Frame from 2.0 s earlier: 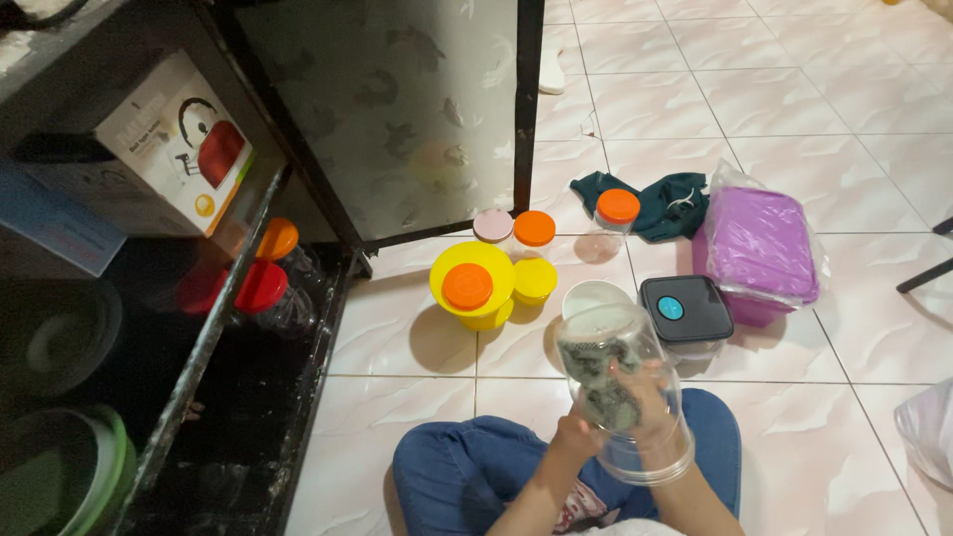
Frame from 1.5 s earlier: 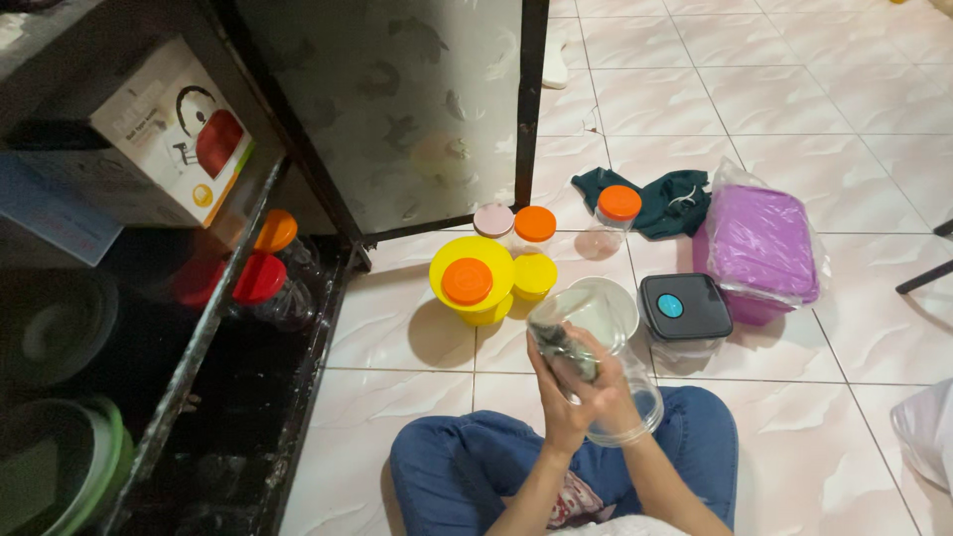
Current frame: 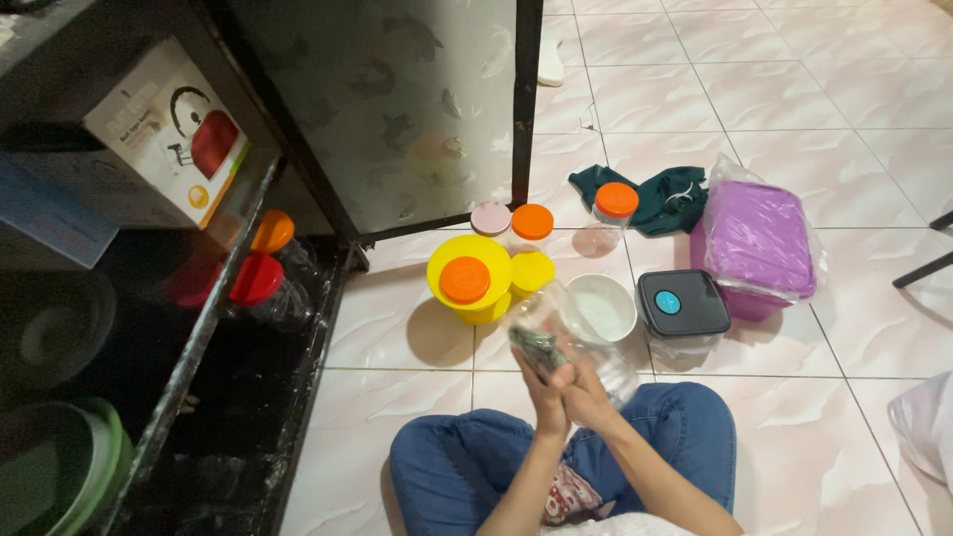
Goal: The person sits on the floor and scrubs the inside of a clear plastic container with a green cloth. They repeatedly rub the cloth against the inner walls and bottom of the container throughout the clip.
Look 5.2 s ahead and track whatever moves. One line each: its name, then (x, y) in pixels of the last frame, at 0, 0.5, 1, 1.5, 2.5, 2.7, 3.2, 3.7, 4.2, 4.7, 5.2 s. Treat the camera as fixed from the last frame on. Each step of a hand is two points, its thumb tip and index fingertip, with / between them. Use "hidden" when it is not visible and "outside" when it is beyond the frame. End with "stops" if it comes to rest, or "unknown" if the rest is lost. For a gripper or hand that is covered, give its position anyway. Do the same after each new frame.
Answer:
clear plastic jar: (570, 347) (512, 330) (526, 329) (552, 359) (598, 395) (594, 387) (590, 371) (577, 383) (562, 368) (565, 379) (559, 379)
grey-green cleaning cloth: (538, 350) (633, 390) (557, 347) (547, 296) (589, 324) (621, 350) (605, 328) (579, 354) (605, 388) (582, 310) (571, 385)
left hand: (566, 370)/(518, 329) (521, 346)/(464, 318) (536, 347)/(473, 315) (528, 360)/(511, 319) (607, 448)/(573, 336) (607, 436)/(569, 336) (603, 409)/(560, 333) (603, 408)/(561, 339) (592, 413)/(532, 326) (541, 379)/(542, 321) (529, 353)/(550, 332)
right hand: (547, 374)/(547, 338) (637, 388)/(625, 366) (564, 375)/(552, 353) (561, 316)/(540, 290) (620, 329)/(599, 327) (627, 370)/(612, 358) (614, 354)/(596, 330) (593, 386)/(576, 362) (625, 368)/(603, 343) (603, 331)/(584, 287) (557, 434)/(537, 426)

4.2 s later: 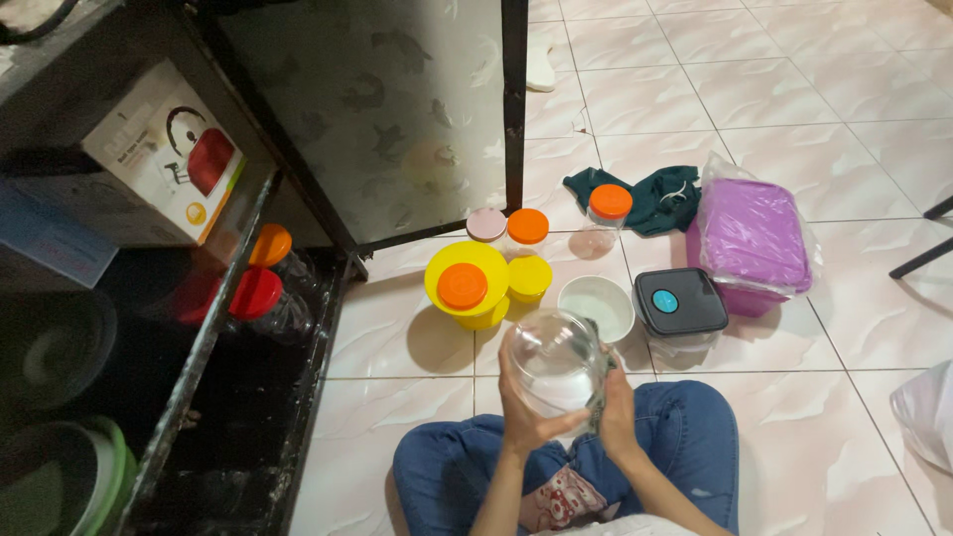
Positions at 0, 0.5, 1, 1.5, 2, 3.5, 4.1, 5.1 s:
clear plastic jar: (555, 368) (560, 379) (555, 380) (531, 375) (543, 340) (540, 368) (528, 361) (555, 383)
grey-green cleaning cloth: (602, 387) (573, 310) (565, 385) (552, 344) (574, 330) (567, 330) (551, 368) (537, 310)
left hand: (586, 412)/(524, 327) (535, 380)/(535, 322) (524, 355)/(545, 333) (487, 355)/(501, 332) (505, 336)/(505, 312) (493, 346)/(488, 317) (503, 349)/(487, 318) (527, 358)/(517, 329)
right hand: (620, 367)/(598, 342) (594, 330)/(575, 287) (552, 434)/(533, 427) (572, 371)/(543, 327) (581, 362)/(569, 336) (564, 347)/(569, 304) (553, 394)/(542, 375) (561, 354)/(544, 324)

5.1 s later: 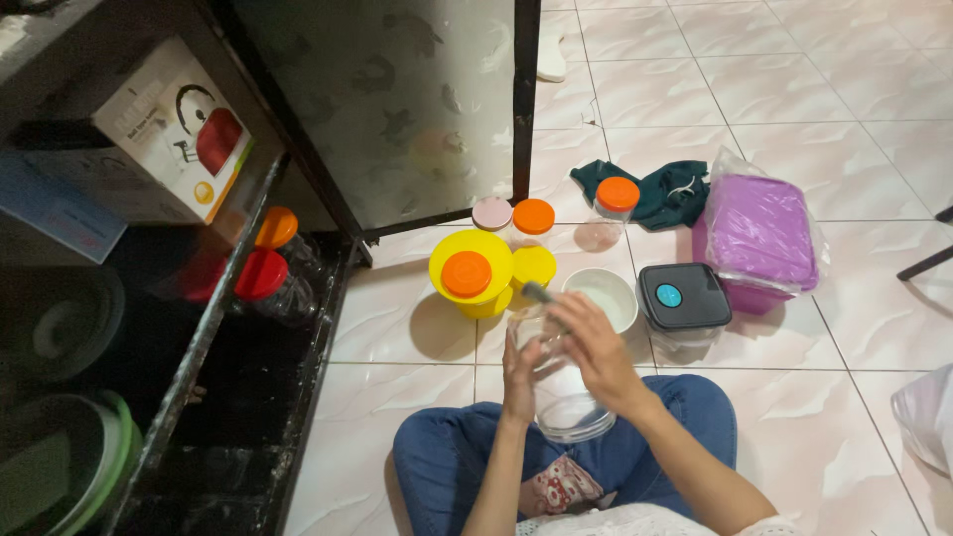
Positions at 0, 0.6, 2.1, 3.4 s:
clear plastic jar: (558, 372) (533, 351) (558, 357) (558, 324)
grey-green cleaning cloth: (543, 299) (558, 333) (541, 308) (606, 320)
left hand: (531, 347)/(521, 318) (484, 331)/(503, 305) (530, 343)/(533, 315) (505, 333)/(513, 301)
right hand: (566, 344)/(550, 313) (576, 319)/(556, 301) (564, 337)/(545, 323) (588, 344)/(596, 308)

